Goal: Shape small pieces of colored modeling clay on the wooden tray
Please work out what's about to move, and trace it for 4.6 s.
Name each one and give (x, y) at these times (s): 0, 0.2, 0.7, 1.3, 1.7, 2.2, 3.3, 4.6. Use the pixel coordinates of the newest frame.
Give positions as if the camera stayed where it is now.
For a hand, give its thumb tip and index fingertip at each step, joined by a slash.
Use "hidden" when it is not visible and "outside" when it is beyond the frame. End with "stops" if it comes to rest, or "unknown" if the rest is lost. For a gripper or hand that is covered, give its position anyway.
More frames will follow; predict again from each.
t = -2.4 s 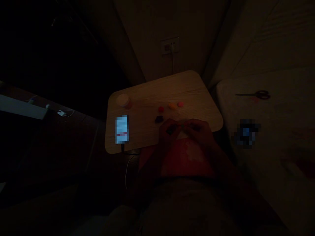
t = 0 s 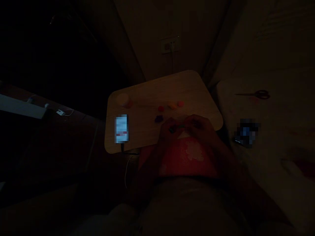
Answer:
right hand: (185, 125)/(185, 124) (186, 127)/(182, 127) (182, 130)/(180, 130) (183, 131)/(182, 130) (185, 131)/(185, 133) (184, 130)/(185, 133) (184, 126)/(185, 129) (180, 127)/(182, 128)

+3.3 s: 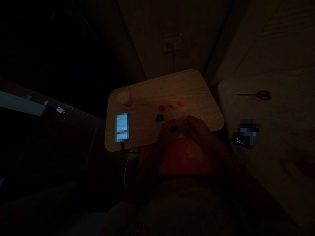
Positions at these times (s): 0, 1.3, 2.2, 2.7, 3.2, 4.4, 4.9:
left hand: (185, 128)/(182, 131) (183, 126)/(181, 126) (182, 126)/(183, 125) (184, 126)/(181, 124) (182, 126)/(177, 124) (183, 127)/(179, 126) (182, 127)/(178, 126)

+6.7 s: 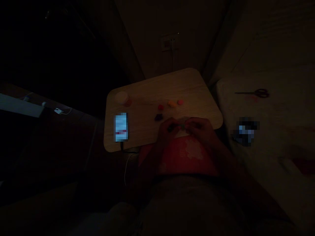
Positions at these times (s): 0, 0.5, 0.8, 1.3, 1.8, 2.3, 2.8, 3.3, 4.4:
left hand: (182, 126)/(179, 127) (182, 128)/(179, 128) (182, 127)/(179, 127) (181, 127)/(177, 129) (183, 128)/(178, 130) (182, 127)/(179, 124) (184, 128)/(185, 125) (182, 126)/(183, 124) (181, 125)/(184, 122)

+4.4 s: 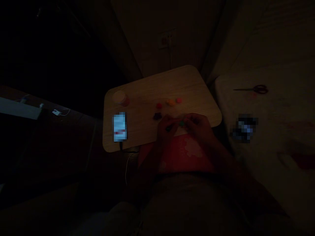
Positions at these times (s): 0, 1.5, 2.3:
small green clay piece: (182, 123) (181, 125) (179, 116)
left hand: (180, 123)/(182, 120) (184, 125)/(178, 129) (169, 121)/(171, 121)
right hand: (183, 120)/(183, 122) (180, 124)/(183, 127) (181, 115)/(181, 115)

